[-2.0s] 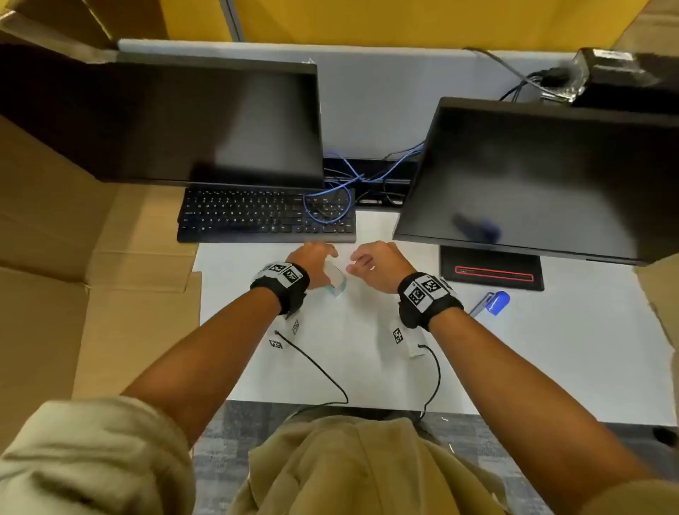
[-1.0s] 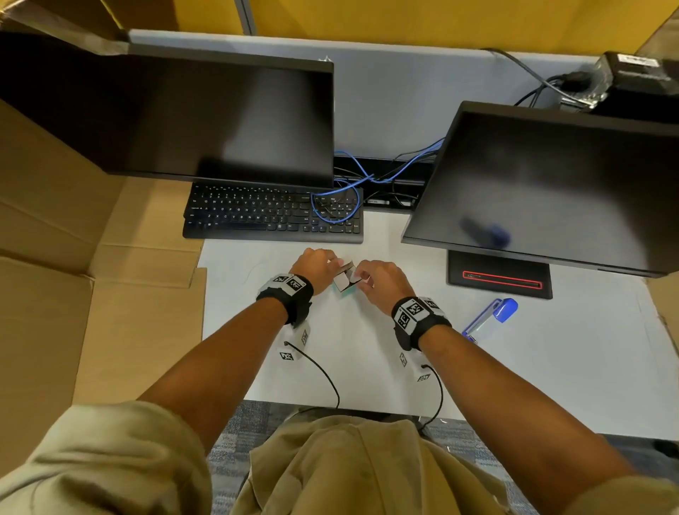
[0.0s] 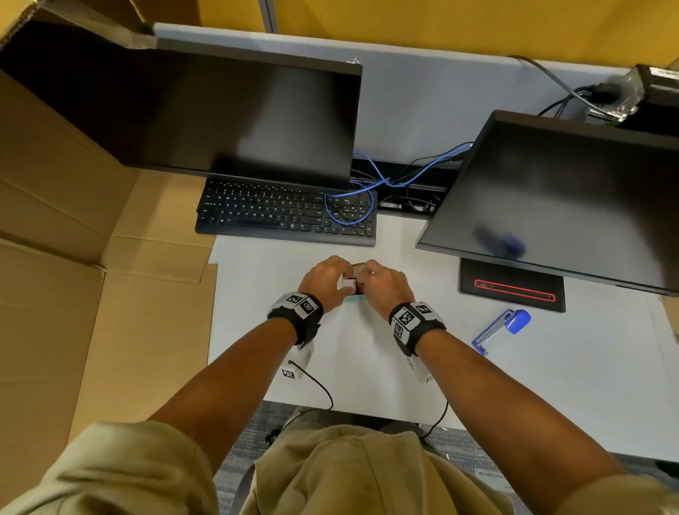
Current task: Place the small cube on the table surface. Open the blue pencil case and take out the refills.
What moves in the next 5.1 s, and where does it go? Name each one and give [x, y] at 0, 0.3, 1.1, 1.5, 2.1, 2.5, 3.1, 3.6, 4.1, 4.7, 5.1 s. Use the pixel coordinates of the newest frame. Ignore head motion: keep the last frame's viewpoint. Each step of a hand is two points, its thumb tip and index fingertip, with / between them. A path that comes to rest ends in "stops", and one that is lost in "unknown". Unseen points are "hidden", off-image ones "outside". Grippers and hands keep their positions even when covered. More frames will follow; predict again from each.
small white and teal staple box: [353, 284] [352, 285] [351, 283] [357, 284] [363, 288] [364, 287] [372, 290] stops
blue stapler: [502, 329] [502, 329] [502, 329] [502, 329] [502, 329] [502, 329] [502, 329] [502, 329] [498, 330] [442, 321] [441, 316]
strip of metal staples: hidden hidden hidden hidden [383, 292] [383, 283] [391, 287] [465, 304] hidden hidden hidden
left hand: [351, 289]/[350, 278] [351, 290]/[347, 272] [355, 290]/[354, 268] [356, 283]/[348, 269] [359, 286]/[355, 284] [359, 292]/[357, 289] [364, 288]/[365, 289] [414, 302]/[412, 301] [459, 316]/[456, 315] [434, 324]/[444, 305] [437, 316]/[435, 303]
right hand: [364, 285]/[361, 277] [361, 286]/[353, 278] [361, 288]/[359, 277] [375, 283]/[374, 283] [395, 289]/[388, 294] [401, 284]/[391, 282] [390, 295]/[391, 275] [461, 306]/[458, 304] [498, 310]/[518, 322] [444, 304]/[455, 324] [436, 327]/[439, 314]

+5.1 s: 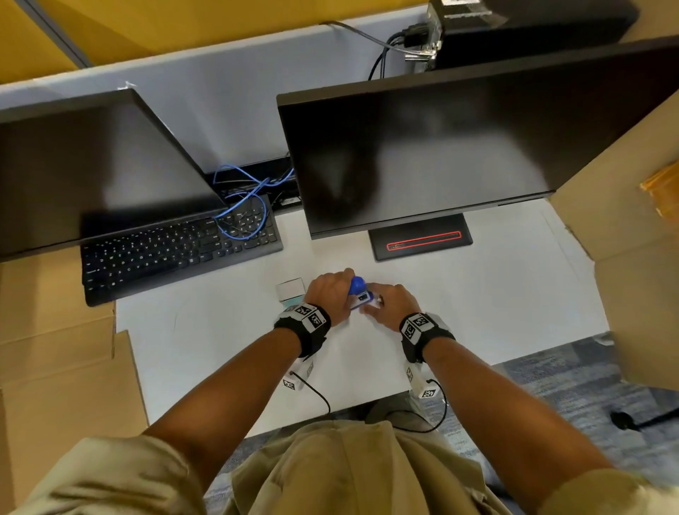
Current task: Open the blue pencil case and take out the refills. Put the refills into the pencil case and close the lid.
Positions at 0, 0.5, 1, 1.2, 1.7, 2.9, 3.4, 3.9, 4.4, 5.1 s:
blue stapler: [361, 293] [356, 296] [347, 303] [346, 303] [333, 312] stops
strip of metal staples: hidden hidden hidden hidden hidden hidden [364, 292] [356, 302] stops
left hand: [356, 295]/[352, 283] [339, 301]/[340, 286] [330, 304]/[343, 284] [328, 308]/[335, 299] [300, 332]/[294, 332] [337, 332]/[348, 304] stops
right hand: [363, 305]/[363, 290] [371, 301]/[378, 294] [364, 302]/[365, 294] [365, 301]/[370, 297] [369, 299]/[373, 300] [379, 293]/[374, 271] [367, 301]/[368, 291] [368, 303]/[365, 299] stops

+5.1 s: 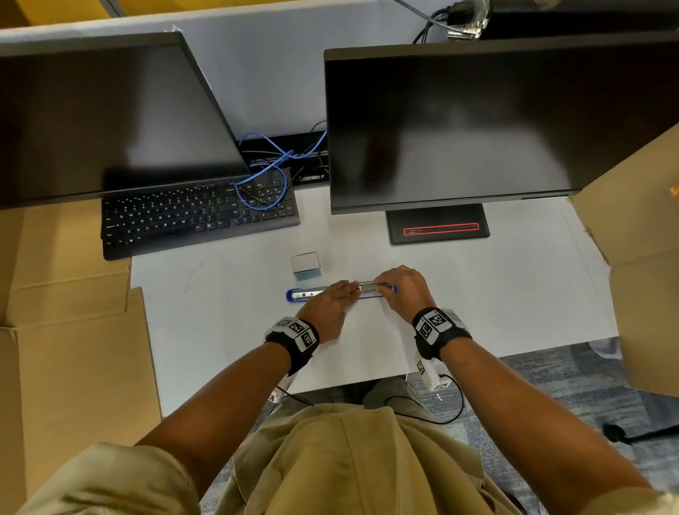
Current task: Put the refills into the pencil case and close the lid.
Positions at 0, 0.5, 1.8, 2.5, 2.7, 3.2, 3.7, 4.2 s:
blue stapler: [341, 291] [340, 292] [345, 291] [343, 293] [346, 292] [371, 285] [386, 287] [375, 288]
left hand: [347, 308]/[359, 282] [346, 309]/[359, 283] [340, 309]/[353, 284] [294, 315]/[297, 299] [307, 304]/[305, 289] [366, 288]/[364, 272] [384, 290]/[381, 279] [345, 295]/[341, 263]
right hand: [381, 289]/[377, 283] [380, 287]/[377, 288] [395, 295]/[384, 286] [393, 290]/[389, 294] [392, 289]/[389, 292] [390, 293]/[391, 273] [389, 293]/[387, 282] [375, 299]/[388, 290]

